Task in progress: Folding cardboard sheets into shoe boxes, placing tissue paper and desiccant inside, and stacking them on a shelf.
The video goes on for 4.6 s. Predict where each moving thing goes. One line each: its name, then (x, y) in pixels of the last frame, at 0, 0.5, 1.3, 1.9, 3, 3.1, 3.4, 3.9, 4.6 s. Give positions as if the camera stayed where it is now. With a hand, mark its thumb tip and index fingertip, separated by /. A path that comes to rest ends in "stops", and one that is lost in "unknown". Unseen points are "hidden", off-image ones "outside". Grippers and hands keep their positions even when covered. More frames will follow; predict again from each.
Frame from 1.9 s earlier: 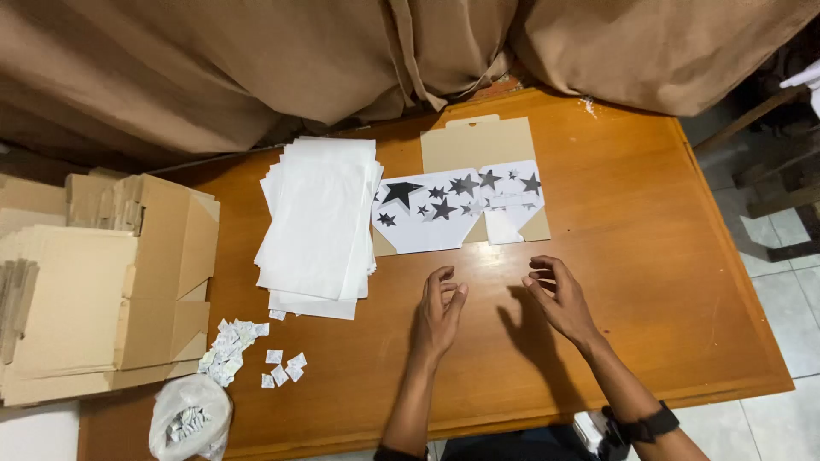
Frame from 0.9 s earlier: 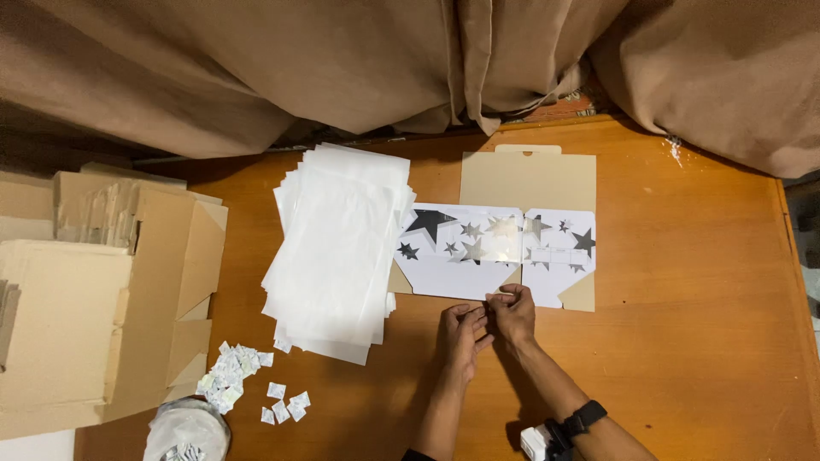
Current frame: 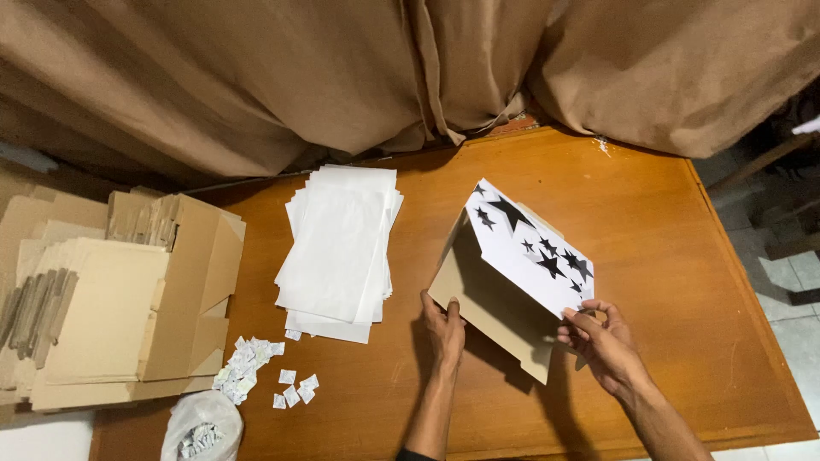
star-patterned cardboard shoe box: (512, 275) (517, 305) (519, 324) (512, 311) (511, 311) (512, 312) (508, 317) stops
left hand: (454, 301)/(429, 287) (461, 302)/(444, 283) (459, 291)/(451, 280) (469, 338)/(459, 308) (518, 352)/(495, 302) (520, 353)/(495, 303) (518, 358)/(491, 306) (516, 359)/(486, 315) (510, 354)/(484, 312)
right hand: (571, 314)/(582, 305) (583, 340)/(596, 325) (587, 348)/(599, 353) (569, 334)/(580, 336) (522, 385)/(523, 318) (522, 384)/(523, 318) (524, 383)/(523, 325) (537, 377)/(534, 346) (531, 377)/(536, 354)

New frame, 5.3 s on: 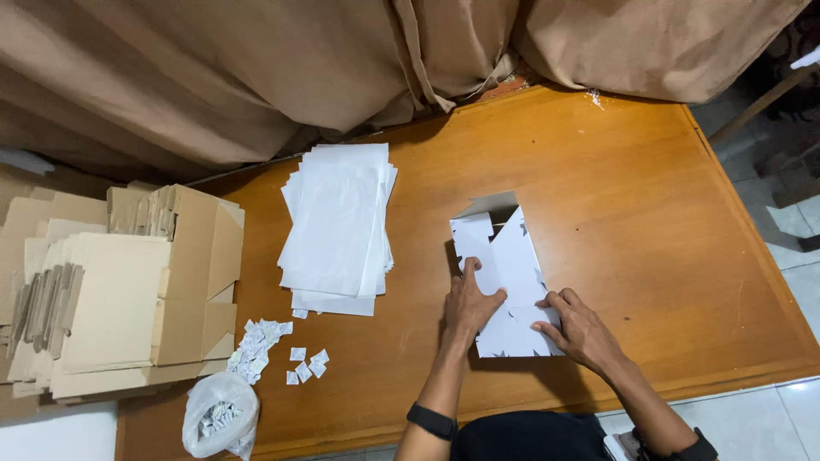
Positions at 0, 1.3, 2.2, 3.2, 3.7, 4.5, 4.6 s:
star-patterned cardboard shoe box: (505, 278) (493, 285) (491, 287) (507, 288) (504, 287) (498, 238) (497, 242)
left hand: (504, 294)/(478, 267) (492, 295)/(465, 268) (478, 263)/(447, 250) (503, 264)/(466, 210) (494, 276)/(475, 210) (461, 289)/(417, 256) (465, 300)/(425, 261)
right hand: (534, 326)/(541, 306) (483, 219)/(476, 185) (514, 250)/(481, 240) (544, 285)/(554, 264) (556, 300)/(542, 326) (564, 283)/(583, 273) (563, 289)/(580, 283)

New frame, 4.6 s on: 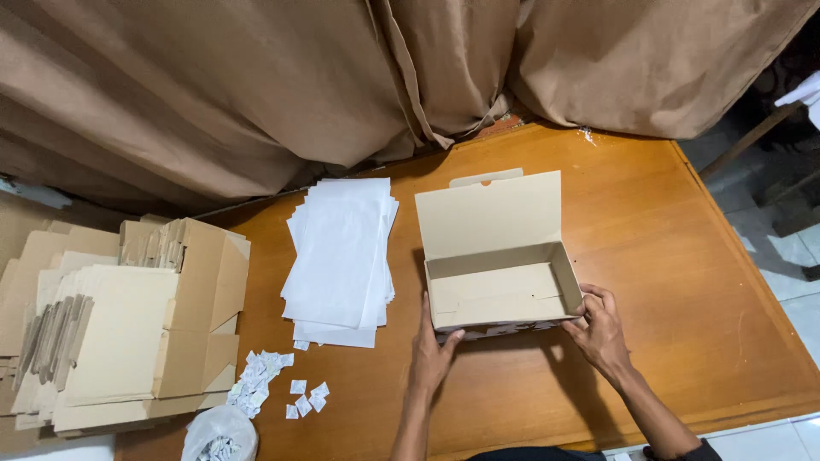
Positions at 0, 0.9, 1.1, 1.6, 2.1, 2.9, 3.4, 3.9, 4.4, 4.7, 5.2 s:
star-patterned cardboard shoe box: (497, 274) (501, 283) (502, 285) (505, 274) (492, 253) stops
white tissue paper sheet: hidden hidden hidden hidden hidden hidden (328, 260) (322, 286) (428, 288) (472, 297) (494, 311)
left hand: (466, 332)/(426, 293) (469, 340)/(438, 313) (459, 337)/(439, 315) (460, 329)/(438, 309) (421, 350)/(403, 340) (356, 340)/(348, 336) (358, 340)/(347, 332) (352, 359)/(317, 360) (400, 345)/(400, 331) (416, 322)/(408, 304) (428, 319)/(409, 289)
right hand: (563, 320)/(579, 315) (543, 341)/(571, 287) (549, 330)/(572, 291) (548, 318)/(569, 282) (485, 326)/(490, 291) (358, 337)/(356, 317) (349, 324)/(342, 311) (365, 322)/(367, 316) (493, 280)/(498, 272) (555, 291)/(577, 262) (589, 299)/(590, 290)

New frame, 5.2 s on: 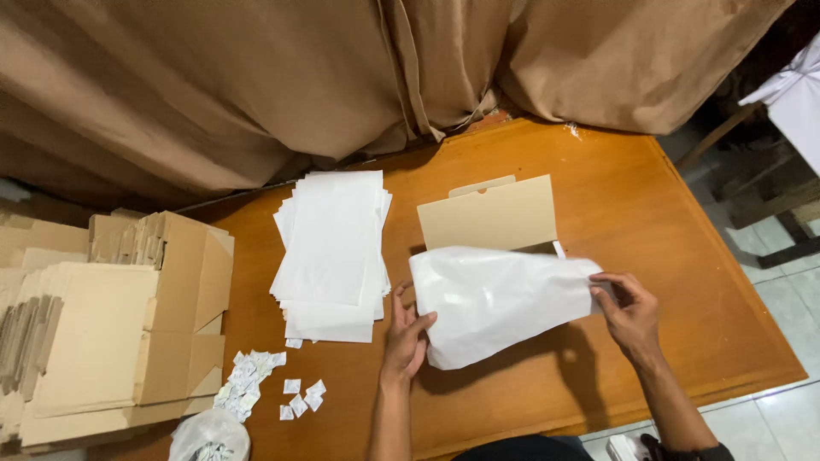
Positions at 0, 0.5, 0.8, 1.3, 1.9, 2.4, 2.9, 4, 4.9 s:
white tissue paper sheet: (500, 301) (501, 281) (505, 281) (507, 287) (506, 293) (499, 292) (498, 290) (482, 293) (482, 293)
left hand: (434, 311)/(410, 281) (443, 292)/(412, 261) (454, 284)/(425, 255) (489, 306)/(481, 276) (489, 311)/(482, 271) (482, 313)/(478, 276) (466, 312)/(475, 278) (405, 387)/(396, 373) (325, 415)/(324, 413)
right hand: (593, 287)/(593, 278) (579, 289)/(580, 274) (576, 290)/(583, 266) (534, 299)/(513, 269) (524, 296)/(510, 262) (527, 293)/(509, 270) (523, 314)/(517, 263) (473, 337)/(472, 314) (323, 406)/(314, 394)

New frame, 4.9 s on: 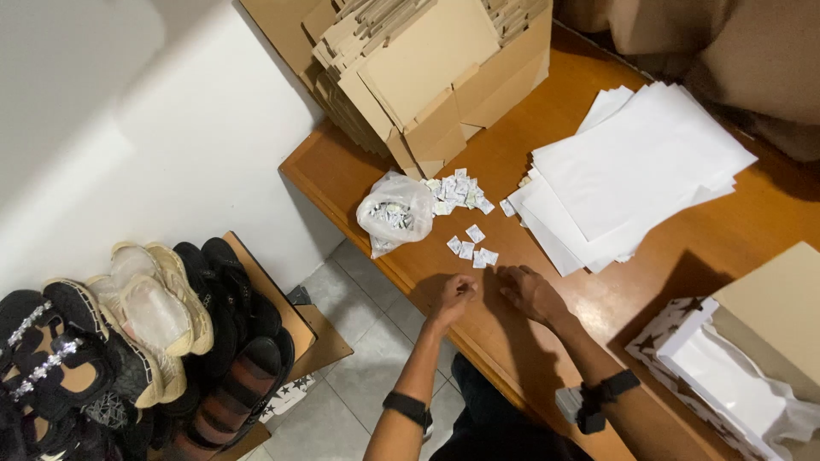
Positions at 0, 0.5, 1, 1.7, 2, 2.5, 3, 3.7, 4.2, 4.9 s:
star-patterned cardboard shoe box: (743, 352) (743, 352) (743, 352) (743, 352) (743, 352) (738, 370) (753, 378) (741, 417) (746, 420) (747, 413)
small white desiccant packet: (489, 257) (494, 258) (525, 297) (696, 397) (756, 415) (712, 383) (712, 383) hidden hidden hidden
left hand: (474, 287)/(472, 284) (493, 276)/(489, 271) (523, 294)/(520, 284) (707, 398)/(701, 393) (778, 432)/(771, 412) (675, 367)/(680, 333) (700, 313)/(679, 286) (700, 327)/(690, 329) (696, 419)/(705, 376) (691, 425)/(726, 382)
right hand: (504, 291)/(503, 275) (503, 264)/(503, 246) (537, 298)/(533, 286) (729, 417)/(728, 405) (809, 452)/outside outside outside outside outside/(751, 452) outside/(727, 441)

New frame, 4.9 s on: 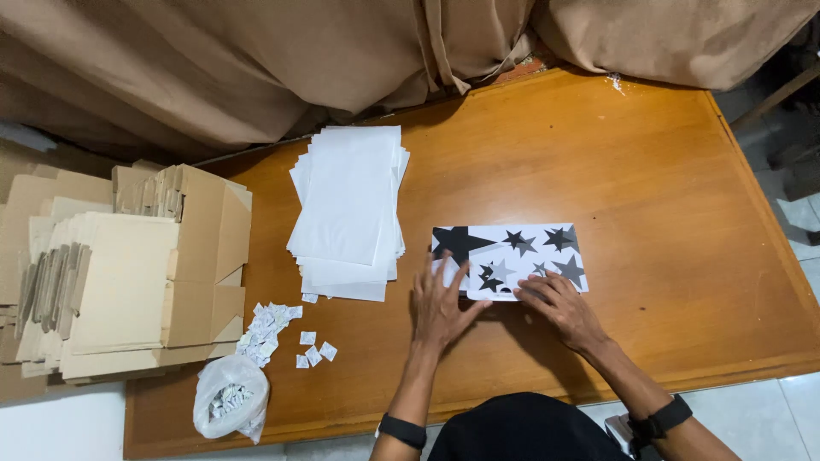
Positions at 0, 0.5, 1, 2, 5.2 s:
star-patterned cardboard shoe box: (507, 261) (510, 258) (507, 257) (510, 256) outside
left hand: (491, 305)/(474, 262) (480, 296)/(455, 262) (476, 294)/(462, 271) (495, 297)/(493, 291) unknown
right hand: (528, 313)/(514, 291) (533, 294)/(523, 271) (529, 306)/(516, 284) (513, 305)/(507, 288) outside

